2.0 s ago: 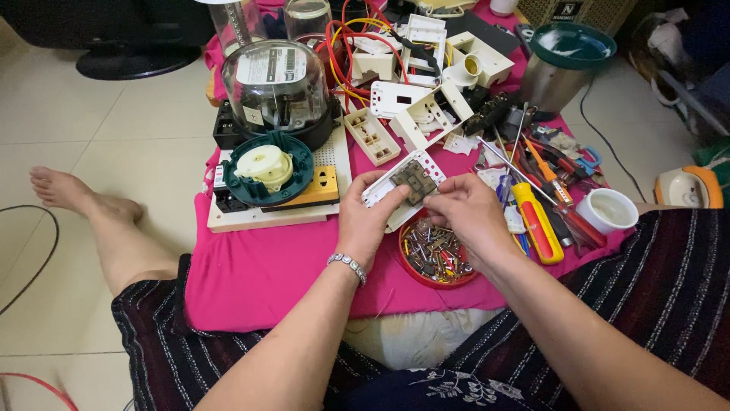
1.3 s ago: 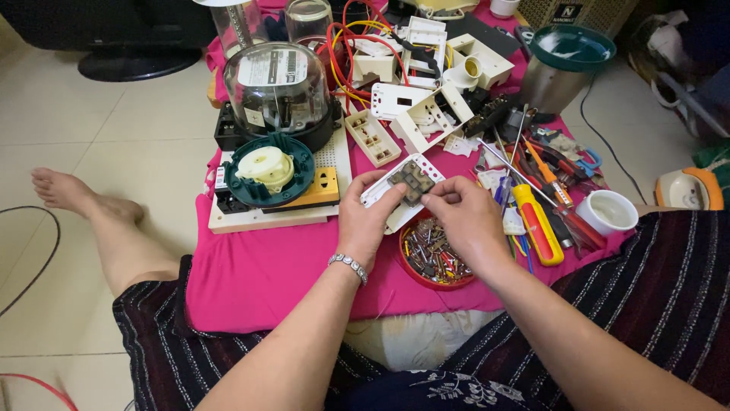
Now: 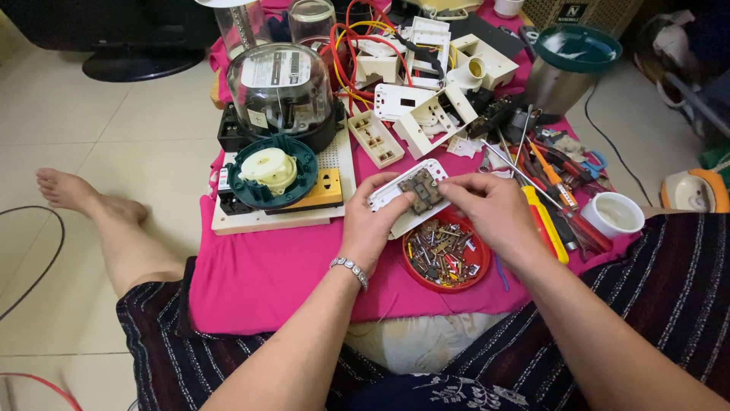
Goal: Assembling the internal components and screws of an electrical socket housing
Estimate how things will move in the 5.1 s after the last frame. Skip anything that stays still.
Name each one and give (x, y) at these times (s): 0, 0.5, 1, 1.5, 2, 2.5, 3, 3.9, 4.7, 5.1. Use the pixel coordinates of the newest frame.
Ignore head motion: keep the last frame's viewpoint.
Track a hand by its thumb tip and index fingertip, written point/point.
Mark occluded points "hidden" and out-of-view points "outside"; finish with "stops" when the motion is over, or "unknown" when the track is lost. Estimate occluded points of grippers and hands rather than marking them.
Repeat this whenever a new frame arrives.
white socket plate with grey terminal block: (411, 196) (411, 196) (410, 197) (411, 197) (412, 197) (411, 197) (411, 194) (425, 187) (419, 196) (409, 195)
left hand: (416, 199)/(399, 177) (418, 200)/(402, 177) (419, 200)/(402, 178) (420, 200)/(402, 178) (419, 200)/(402, 178) (419, 199)/(401, 178) (395, 191)/(395, 173) (406, 173)/(393, 168) (403, 191)/(391, 187) (395, 194)/(386, 188)
right hand: (447, 193)/(444, 186) (441, 194)/(440, 181) (440, 194)/(443, 183) (441, 195)/(440, 182) (440, 195)/(443, 174) (441, 197)/(444, 174) (455, 188)/(469, 171) (428, 195)/(432, 168) (449, 185)/(451, 172) (481, 239)/(477, 231)

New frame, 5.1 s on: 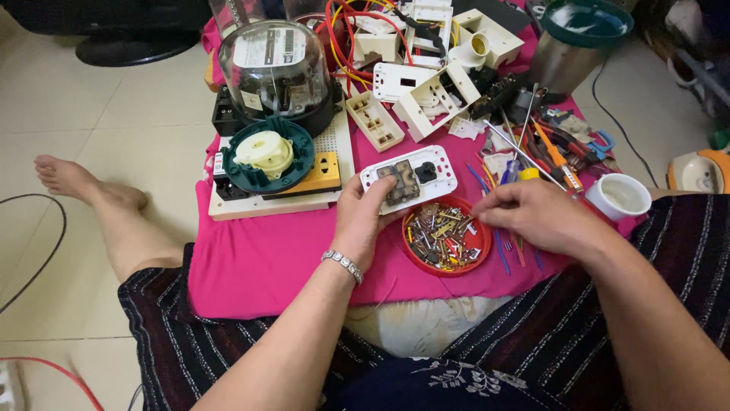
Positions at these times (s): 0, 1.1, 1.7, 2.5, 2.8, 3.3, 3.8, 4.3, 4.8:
right hand: (484, 224)/(479, 216) (472, 254)/(477, 246) (464, 248)/(471, 237) (470, 254)/(480, 234) (471, 258)/(482, 237) (486, 244)/(479, 250) (496, 242)/(479, 251) stops

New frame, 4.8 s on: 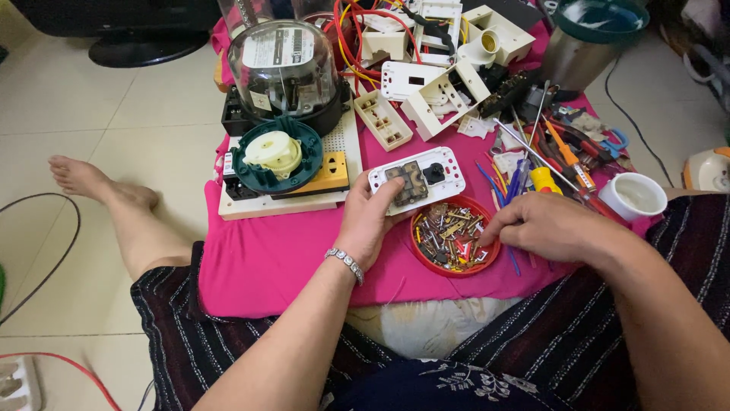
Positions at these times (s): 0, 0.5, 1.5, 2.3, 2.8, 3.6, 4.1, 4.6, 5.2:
right hand: (506, 236)/(487, 247) (505, 236)/(489, 248) (478, 246)/(488, 247) (477, 240)/(489, 245) (467, 212)/(460, 210) (453, 210)/(448, 196) (453, 201)/(450, 195) (455, 203)/(450, 193) (470, 195)/(465, 185)

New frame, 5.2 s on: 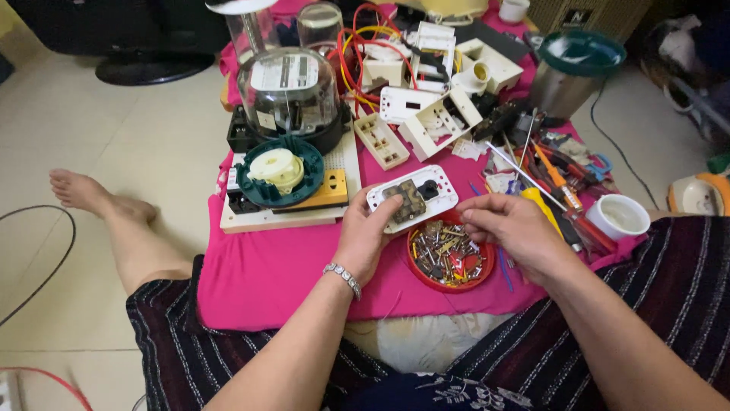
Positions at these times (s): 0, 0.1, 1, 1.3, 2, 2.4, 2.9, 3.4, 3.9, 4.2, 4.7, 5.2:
small metal screw: hidden hidden hidden hidden hidden (432, 214) (432, 202) (432, 192) (420, 195) hidden hidden hidden
right hand: (466, 216)/(461, 206) (466, 218)/(459, 208) (435, 246)/(430, 240) (434, 244)/(435, 242) (444, 231)/(449, 231) (437, 217)/(434, 211) (453, 200)/(451, 192) (437, 191)/(436, 181) (424, 196)/(425, 186) (422, 199)/(425, 185) (429, 194)/(427, 181) (419, 200)/(426, 183)

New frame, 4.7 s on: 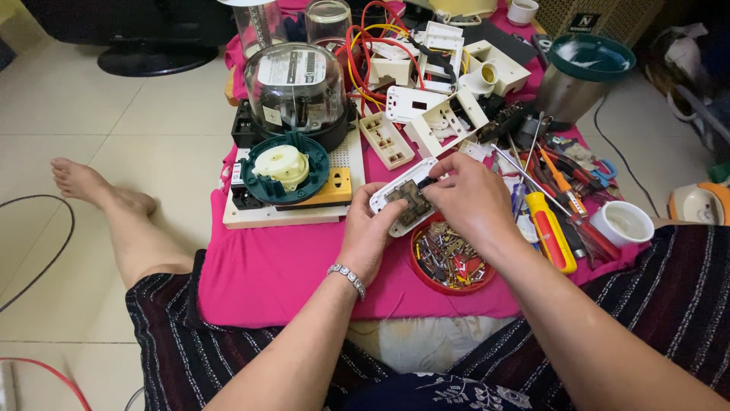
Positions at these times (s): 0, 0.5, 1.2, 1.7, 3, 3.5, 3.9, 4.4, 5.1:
right hand: (434, 194)/(432, 181) (425, 200)/(431, 183) (439, 188)/(434, 179) (459, 183)/(460, 169) (437, 192)/(435, 181) (439, 198)/(434, 188) (437, 201)/(439, 187) (440, 199)/(438, 185) (432, 195)/(433, 182)

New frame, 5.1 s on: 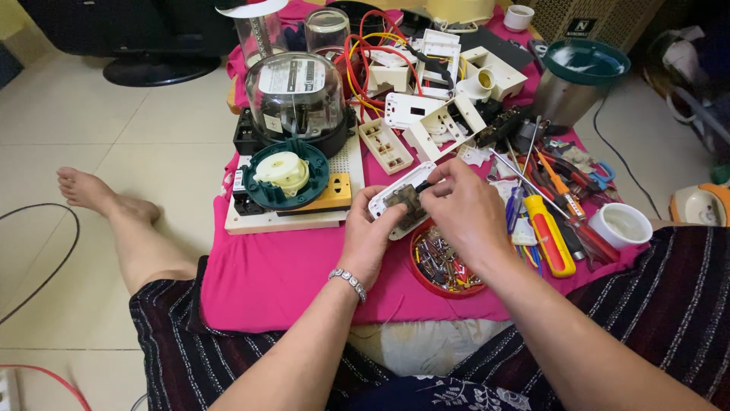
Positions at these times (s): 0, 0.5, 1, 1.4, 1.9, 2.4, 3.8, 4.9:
long screwdriver with red handle: (566, 217) (566, 217) (566, 217) (566, 217) (566, 217) (548, 200) (499, 208) (502, 268)
right hand: (429, 200)/(430, 186) (430, 203)/(428, 182) (424, 209)/(424, 187) (425, 210)/(422, 185) (446, 203)/(442, 187) (567, 208)/(557, 204) (508, 220)/(498, 211) (515, 290)/(494, 268)

